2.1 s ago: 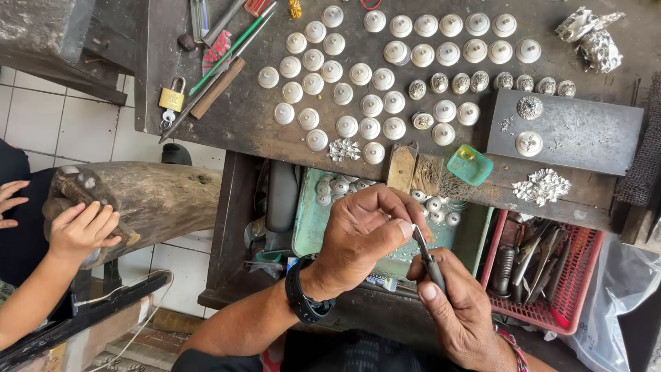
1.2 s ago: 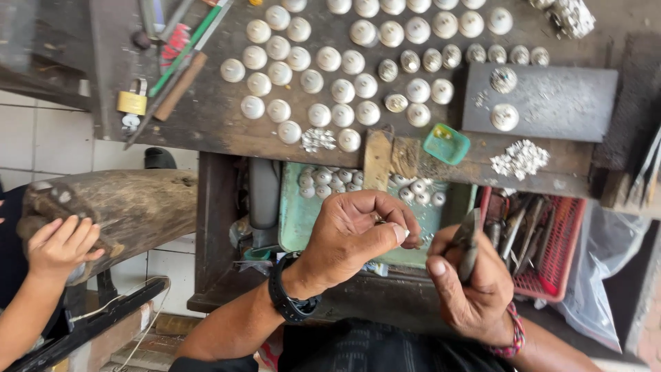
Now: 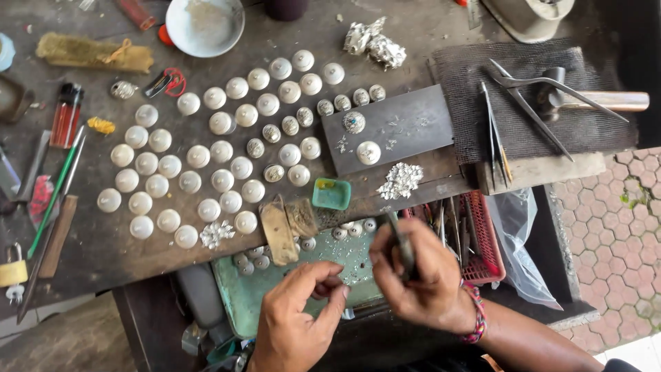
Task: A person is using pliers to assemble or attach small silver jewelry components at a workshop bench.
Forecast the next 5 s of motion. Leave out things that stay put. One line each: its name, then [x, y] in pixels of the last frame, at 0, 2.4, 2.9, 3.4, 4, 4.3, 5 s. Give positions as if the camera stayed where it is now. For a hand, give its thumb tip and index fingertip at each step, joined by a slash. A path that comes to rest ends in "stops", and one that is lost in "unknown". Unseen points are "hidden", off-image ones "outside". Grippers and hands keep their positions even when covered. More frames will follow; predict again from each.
left hand: [342, 286]/[340, 271] [135, 258]/[131, 243] [163, 262]/[157, 251] [183, 264]/[177, 256] [168, 269]/[161, 262] [171, 267]/[169, 257] [179, 273]/[184, 257]
right hand: [377, 252]/[404, 272] [465, 165]/[466, 163] unknown

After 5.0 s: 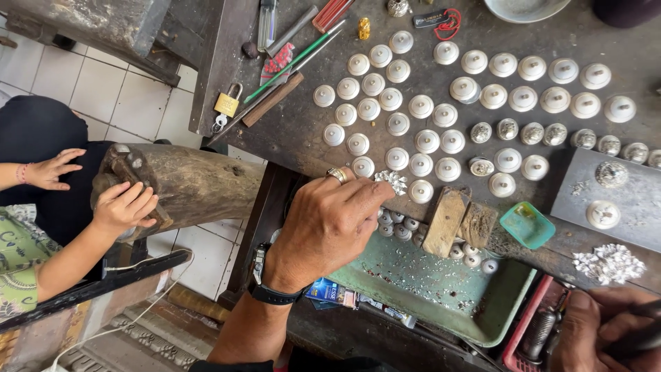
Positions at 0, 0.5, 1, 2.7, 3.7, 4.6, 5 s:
grey-handled pliers: hidden [580, 350] outside [524, 311] [466, 322] stops
left hand: [360, 205]/[384, 198] [453, 283]/[460, 280] [498, 330]/[498, 311] [488, 327]/[488, 321] [444, 280]/[440, 286] stops
right hand: [583, 290]/[596, 305] [530, 323]/[551, 358] [516, 359]/outside [476, 310]/[480, 301] [464, 351]/[440, 339] [460, 344]/[437, 329] [457, 341]/[442, 335]

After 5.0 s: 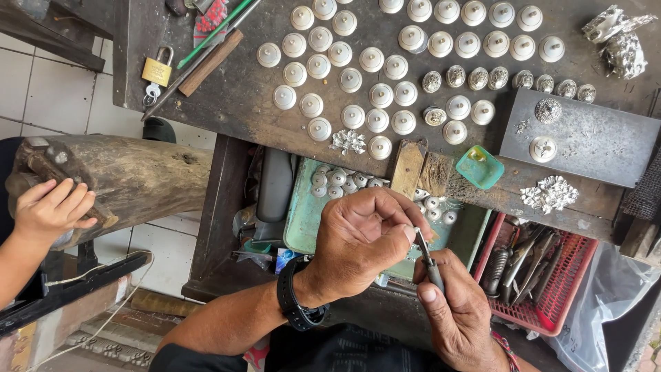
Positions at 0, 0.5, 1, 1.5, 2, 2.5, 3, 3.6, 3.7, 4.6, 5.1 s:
grey-handled pliers: [432, 267] [445, 272] [498, 260] [492, 292] [457, 268] [433, 265] [435, 268] [509, 303] [512, 299] [490, 277] [434, 268]
tiny silver component: [416, 229] [422, 234] [448, 261] [449, 266] [431, 236] [420, 230] [421, 232] [452, 278] [452, 276] [444, 259] [419, 231]
left hand: [412, 230]/[404, 235] [419, 236]/[417, 240] [438, 266]/[436, 269] [443, 263]/[446, 268] [424, 235]/[423, 237] [415, 225]/[409, 231] [416, 226]/[411, 233] [449, 270]/[446, 276] [447, 271]/[444, 276] [434, 256]/[436, 262] [412, 230]/[409, 238]
right hand: [428, 286]/[414, 285] [441, 292]/[428, 290] [464, 260]/[486, 289] [450, 273]/[489, 290] [452, 291]/[439, 292] [435, 288]/[413, 279] [433, 287]/[421, 289] [455, 281]/[485, 303] [458, 279]/[486, 306] [454, 284]/[465, 302] [434, 292]/[410, 283]

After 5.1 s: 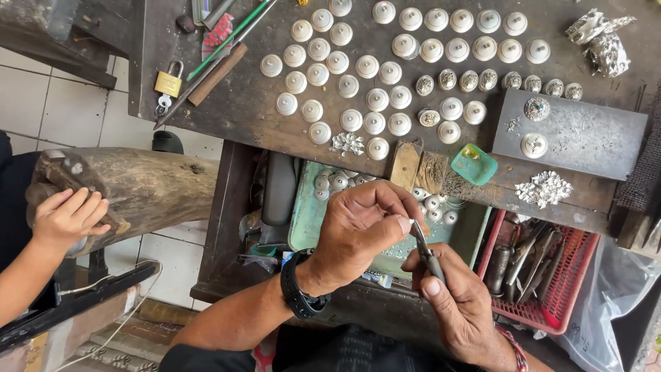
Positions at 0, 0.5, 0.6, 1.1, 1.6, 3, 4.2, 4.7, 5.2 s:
grey-handled pliers: [430, 259] [430, 258] [429, 257] [428, 261] [488, 285] [432, 263] [437, 264] [508, 288] [505, 283]
tiny silver component: [412, 221] [412, 220] [412, 220] [411, 223] [438, 255] [414, 224] [417, 225] [451, 266] [463, 264]
left hand: [406, 221]/[403, 227] [408, 221]/[402, 227] [409, 221]/[401, 226] [409, 224]/[401, 230] [433, 252]/[432, 257] [410, 221]/[408, 228] [412, 222]/[409, 229] [447, 260]/[444, 267] [458, 259]/[463, 258]
right hand: [430, 281]/[408, 275] [430, 281]/[420, 292] [428, 280]/[415, 283] [424, 278]/[417, 279] [448, 275]/[465, 290] [433, 286]/[414, 285] [434, 282]/[424, 283] [458, 271]/[489, 292] [476, 270]/[506, 295]

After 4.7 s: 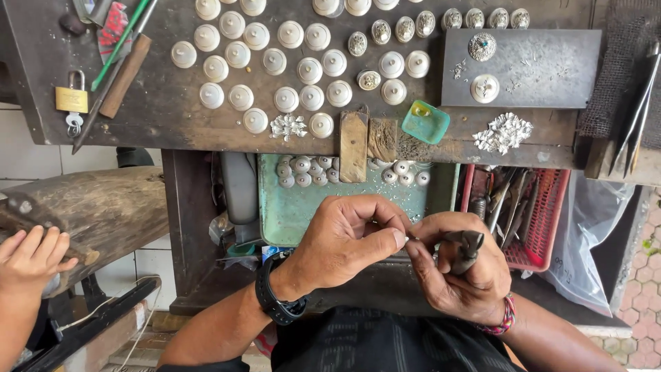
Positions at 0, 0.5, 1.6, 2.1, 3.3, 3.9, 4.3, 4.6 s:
grey-handled pliers: [466, 251] [462, 247] [544, 173] [496, 191] [487, 203] [476, 252] [465, 245] [470, 236]
left hand: [402, 234]/[400, 241] [413, 230]/[419, 228] [384, 197]/[380, 189] [261, 136]/[261, 122] [277, 156]/[287, 150] [409, 243]/[405, 223] [408, 232]/[403, 212] [407, 228]/[405, 212]
right hand: [415, 242]/[447, 259] [432, 238]/[464, 259] [505, 157]/[510, 184] [460, 170]/[473, 217] [452, 186]/[471, 221] [425, 235]/[431, 230] [427, 220]/[428, 220] [430, 215]/[438, 238]

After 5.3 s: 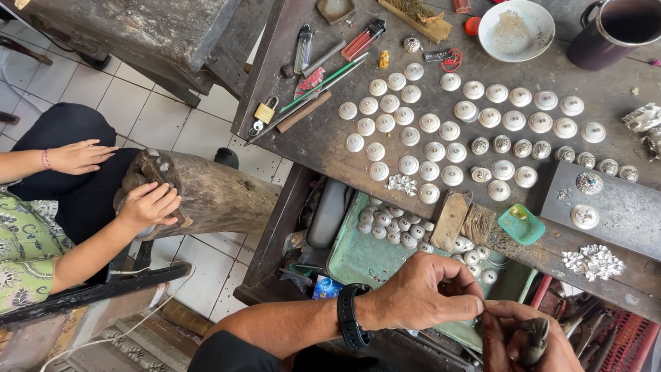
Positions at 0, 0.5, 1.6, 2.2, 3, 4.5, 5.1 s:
grey-handled pliers: [535, 341] [539, 334] [466, 303] [466, 304] [531, 316] [471, 303] [470, 304]
tiny silver component: [483, 309] [483, 307] [455, 258] [455, 260] [472, 285] [456, 261] [453, 262]
left hand: [479, 304]/[477, 306] [476, 303]/[476, 308] [451, 259]/[444, 261] [451, 261]/[445, 261] [463, 288]/[464, 290] [451, 260]/[447, 263] [449, 260]/[445, 262]
right hand: [491, 309]/[493, 316] [489, 307]/[498, 339] [464, 319]/[442, 311] [461, 317]/[447, 318] [495, 311]/[503, 328] [469, 318]/[449, 314] [466, 317]/[451, 318]

